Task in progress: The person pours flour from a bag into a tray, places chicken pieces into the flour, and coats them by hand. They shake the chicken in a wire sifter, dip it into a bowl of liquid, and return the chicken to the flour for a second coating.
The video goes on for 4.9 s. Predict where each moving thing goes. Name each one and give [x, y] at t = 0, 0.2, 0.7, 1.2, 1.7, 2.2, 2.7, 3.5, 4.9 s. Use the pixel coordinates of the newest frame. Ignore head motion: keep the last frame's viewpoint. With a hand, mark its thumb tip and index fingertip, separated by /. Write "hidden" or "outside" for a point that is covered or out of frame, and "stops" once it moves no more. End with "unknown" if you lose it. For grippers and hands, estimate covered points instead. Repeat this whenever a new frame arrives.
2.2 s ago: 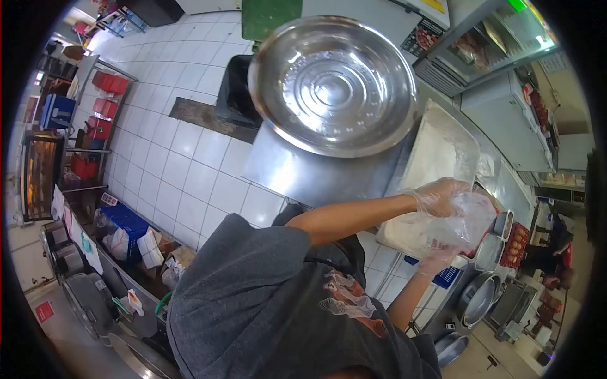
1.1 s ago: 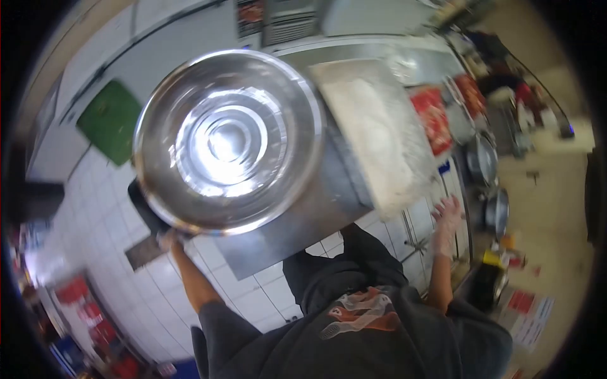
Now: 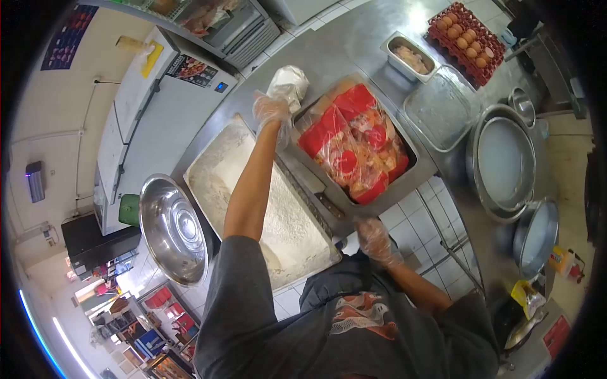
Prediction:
clear plastic flour bag: [288, 87] [292, 96] [280, 103] [265, 79] [144, 261] [229, 304] [228, 282] [229, 280] [215, 290]
large kitchen knife with brown handle: [317, 192] [317, 192] [310, 180] [330, 200] [368, 235] [296, 283] [211, 261] [209, 249] [232, 254]
left hand: [276, 102]/[263, 92] [298, 74]/[308, 62] [296, 80]/[295, 75] [233, 79]/[235, 71] [108, 278]/[113, 267] [209, 301]/[208, 298] [215, 279]/[212, 277] [213, 292]/[211, 291] [215, 302]/[212, 299]
right hand: [360, 232]/[358, 221] [347, 230]/[339, 216] [331, 210]/[325, 186] [342, 225]/[349, 221] [376, 257]/[382, 255] [314, 314]/[320, 309] [220, 293]/[220, 283] [221, 280]/[224, 275] [237, 283]/[240, 284]

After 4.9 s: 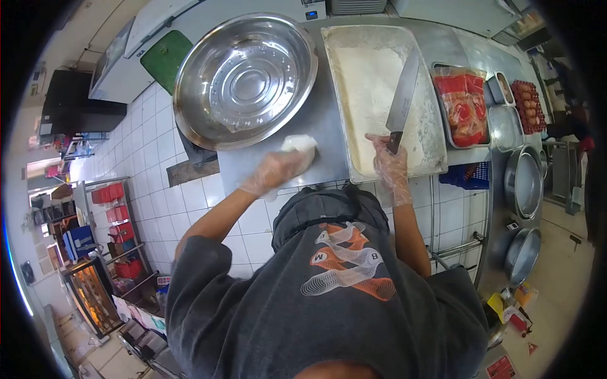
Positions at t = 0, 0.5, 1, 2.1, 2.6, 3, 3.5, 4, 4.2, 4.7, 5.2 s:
clear plastic flour bag: [300, 149] [302, 145] [302, 144] [307, 140] [308, 139] [304, 144] [302, 140] [295, 142] [296, 143] [296, 140] [303, 141]
large kitchen knife with brown handle: [402, 102] [398, 101] [397, 107] [398, 108] [403, 104] [403, 109] [399, 109] [391, 114] [383, 116] [361, 132] [362, 142]
left hand: [299, 161]/[304, 152] [297, 140]/[296, 137] [296, 136]/[296, 135] [304, 133]/[299, 131] [284, 131]/[284, 128] [291, 144]/[289, 142] [287, 134]/[285, 132] [275, 141]/[271, 138] [286, 142]/[283, 140] [284, 140]/[281, 138] [295, 137]/[294, 133]
right hand: [378, 138]/[376, 142] [374, 141]/[375, 145] [373, 147]/[372, 152] [375, 148]/[373, 150] [380, 143]/[379, 146] [381, 145]/[377, 148] [380, 147]/[378, 149] [373, 156]/[371, 156] [372, 163]/[371, 164] [367, 169]/[375, 171] [364, 178]/[370, 181]

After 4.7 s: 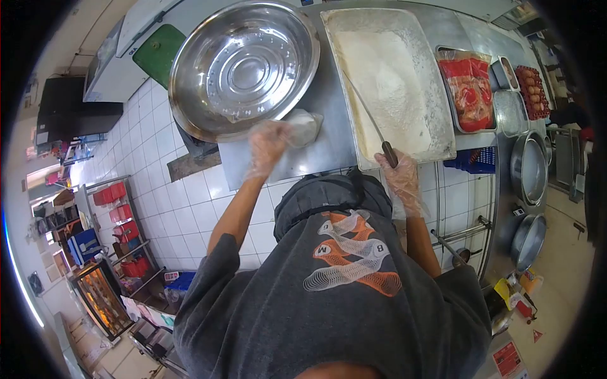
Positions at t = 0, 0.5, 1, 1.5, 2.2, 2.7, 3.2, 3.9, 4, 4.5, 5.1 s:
clear plastic flour bag: [302, 128] [309, 129] [305, 129] [298, 130] [301, 132] [307, 158] [299, 157] [278, 147] [281, 148] [376, 111] [415, 117]
large kitchen knife with brown handle: [371, 118] [372, 128] [376, 144] [345, 157] [325, 167] [322, 142] [331, 159] [337, 131] stops
left hand: [289, 129]/[285, 126] [301, 125]/[300, 121] [285, 129]/[283, 127] [278, 121]/[279, 119] [297, 130]/[295, 128] [295, 145]/[299, 141] [294, 146]/[288, 147] [267, 143]/[269, 138] [268, 142]/[272, 137] [383, 56]/[382, 60] [407, 49]/[406, 47]
right hand: [377, 156]/[385, 158] [374, 166]/[380, 169] [380, 181]/[393, 171] [354, 195]/[357, 178] [345, 203]/[338, 180] [344, 173]/[337, 152] [348, 191]/[347, 169] [302, 169]/[325, 127] [303, 170]/[316, 109] [391, 121]/[375, 98] [422, 105]/[402, 113]

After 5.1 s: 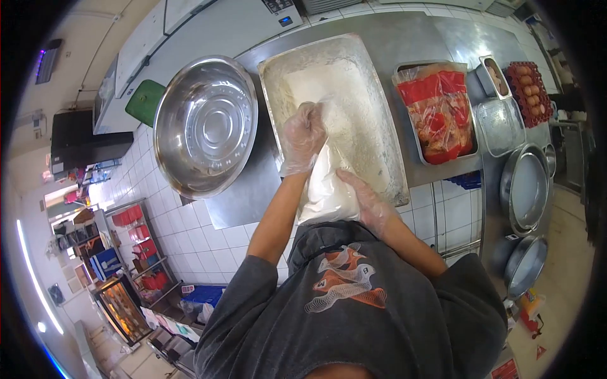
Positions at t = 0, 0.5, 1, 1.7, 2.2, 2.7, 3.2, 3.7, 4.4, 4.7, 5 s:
clear plastic flour bag: [329, 185] [339, 200] [335, 182] [320, 116] [301, 82] [311, 72] [309, 71] [303, 85] [322, 79] [337, 76] [341, 74]
left hand: [316, 109]/[316, 106] [341, 210]/[335, 176] [307, 154]/[311, 155] [281, 79]/[292, 86] [251, 48]/[266, 57] [273, 32]/[283, 40] [295, 48]/[299, 44] [305, 48]/[301, 46] [287, 82]/[285, 77] [284, 72]/[283, 69] [280, 69]/[278, 67]
right hand: [339, 170]/[325, 175] [351, 169]/[335, 178] [358, 159]/[355, 170] [327, 116]/[346, 90] [303, 61]/[311, 39] [304, 61]/[307, 34] [320, 53]/[317, 49] [311, 60]/[310, 50] [343, 52]/[341, 44] [376, 51]/[374, 50] [390, 64]/[392, 65]

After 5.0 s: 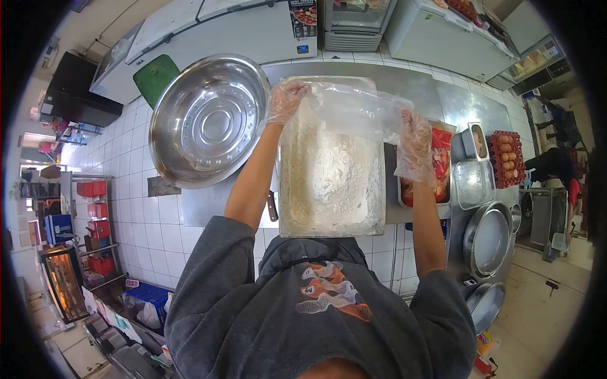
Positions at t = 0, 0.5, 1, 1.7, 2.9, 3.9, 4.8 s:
clear plastic flour bag: [358, 110] [356, 104] [347, 110] [326, 110] [356, 103] [359, 110] [367, 136]
left hand: [308, 89]/[306, 87] [309, 81]/[307, 81] [306, 84]/[301, 74] [271, 106]/[271, 97] [198, 238]/[193, 230] [160, 230]/[157, 223] [144, 210]/[141, 202]
right hand: [402, 112]/[401, 113] [403, 108]/[401, 108] [381, 102]/[382, 95] [354, 84]/[357, 79] [375, 73]/[388, 64] [383, 103]/[390, 92] [387, 190]/[389, 184]

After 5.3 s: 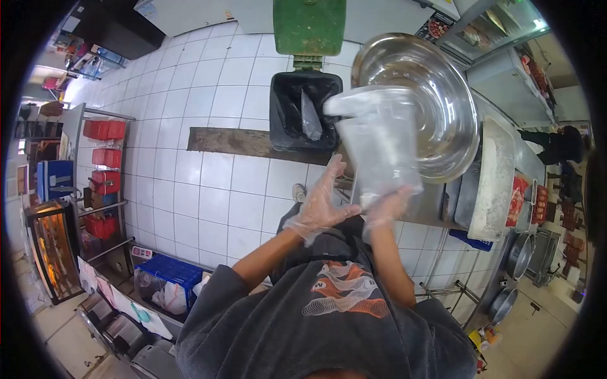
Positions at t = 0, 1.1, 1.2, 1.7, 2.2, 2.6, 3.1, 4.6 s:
clear plastic flour bag: [379, 147] [313, 110] [318, 110] hidden hidden hidden hidden hidden
rectangular metal flour tray: [493, 180] [493, 180] [493, 180] [493, 180] [493, 180] [494, 189] [497, 178] [503, 189]
left hand: [359, 204]/[340, 157] [316, 113]/[305, 110] [314, 114]/[300, 102] [414, 181]/[410, 179] [480, 245]/[479, 241] [480, 213]/[473, 211] [484, 201]/[477, 202] [478, 219]/[477, 223]
right hand: [410, 184]/[401, 175] [383, 265]/[392, 267] [391, 268]/[405, 276] [434, 266]/[436, 265] [477, 270]/[479, 268] [501, 245]/[501, 244] [508, 222]/[506, 223] [502, 238]/[503, 239]

